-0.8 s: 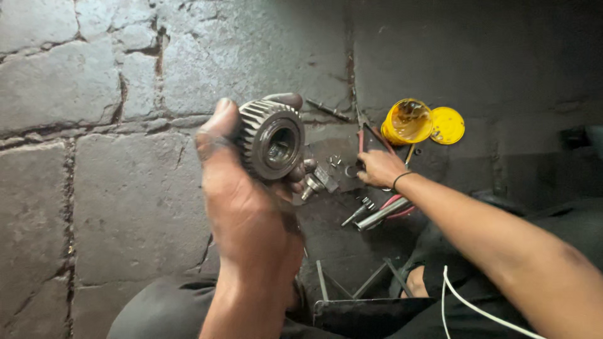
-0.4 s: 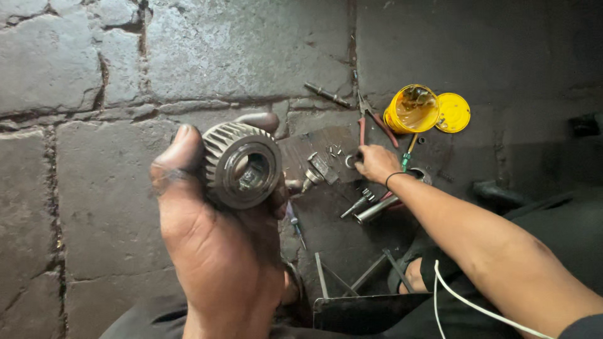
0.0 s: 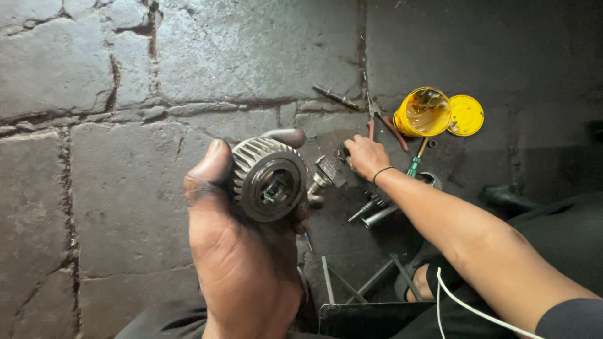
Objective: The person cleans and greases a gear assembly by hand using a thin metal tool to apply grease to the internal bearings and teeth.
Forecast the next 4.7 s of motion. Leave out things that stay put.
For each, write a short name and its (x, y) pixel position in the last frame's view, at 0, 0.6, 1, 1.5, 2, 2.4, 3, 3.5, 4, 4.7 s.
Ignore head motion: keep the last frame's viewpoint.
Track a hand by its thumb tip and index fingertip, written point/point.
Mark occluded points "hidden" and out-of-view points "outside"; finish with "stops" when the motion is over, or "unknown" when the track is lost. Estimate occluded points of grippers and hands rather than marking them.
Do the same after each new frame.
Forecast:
steel helical gear assembly: (269, 180) (267, 186) (272, 180) (274, 176) (274, 175) (277, 182) (281, 185) (287, 191) (339, 147) (387, 157)
left hand: (208, 150)/(284, 140) (207, 154)/(289, 148) (215, 151)/(290, 143) (217, 145)/(292, 136) (217, 146)/(293, 140) (221, 151)/(298, 143) (228, 151)/(305, 143) (229, 157)/(293, 147) (280, 117)/(345, 104) (343, 132)/(406, 112)
right hand: (351, 157)/(349, 149) (346, 154)/(355, 147) (347, 153)/(344, 139) (345, 152)/(343, 148) (344, 149)/(344, 153) (354, 146)/(355, 138) (344, 153)/(347, 142) (344, 158)/(352, 148) (387, 54)/(377, 50) (408, 203)/(430, 177)

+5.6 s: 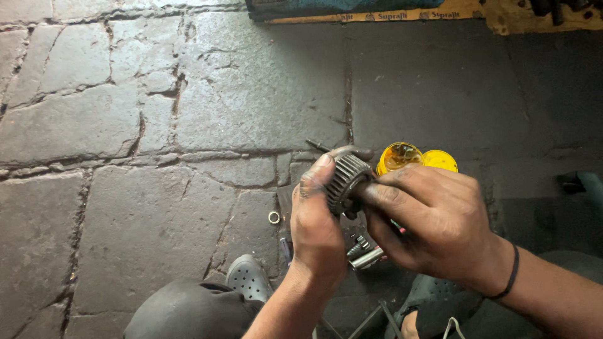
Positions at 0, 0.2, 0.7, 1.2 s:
right hand: (370, 211)/(363, 188) (367, 215)/(360, 188) (377, 205)/(369, 181) (363, 232)/(355, 192)

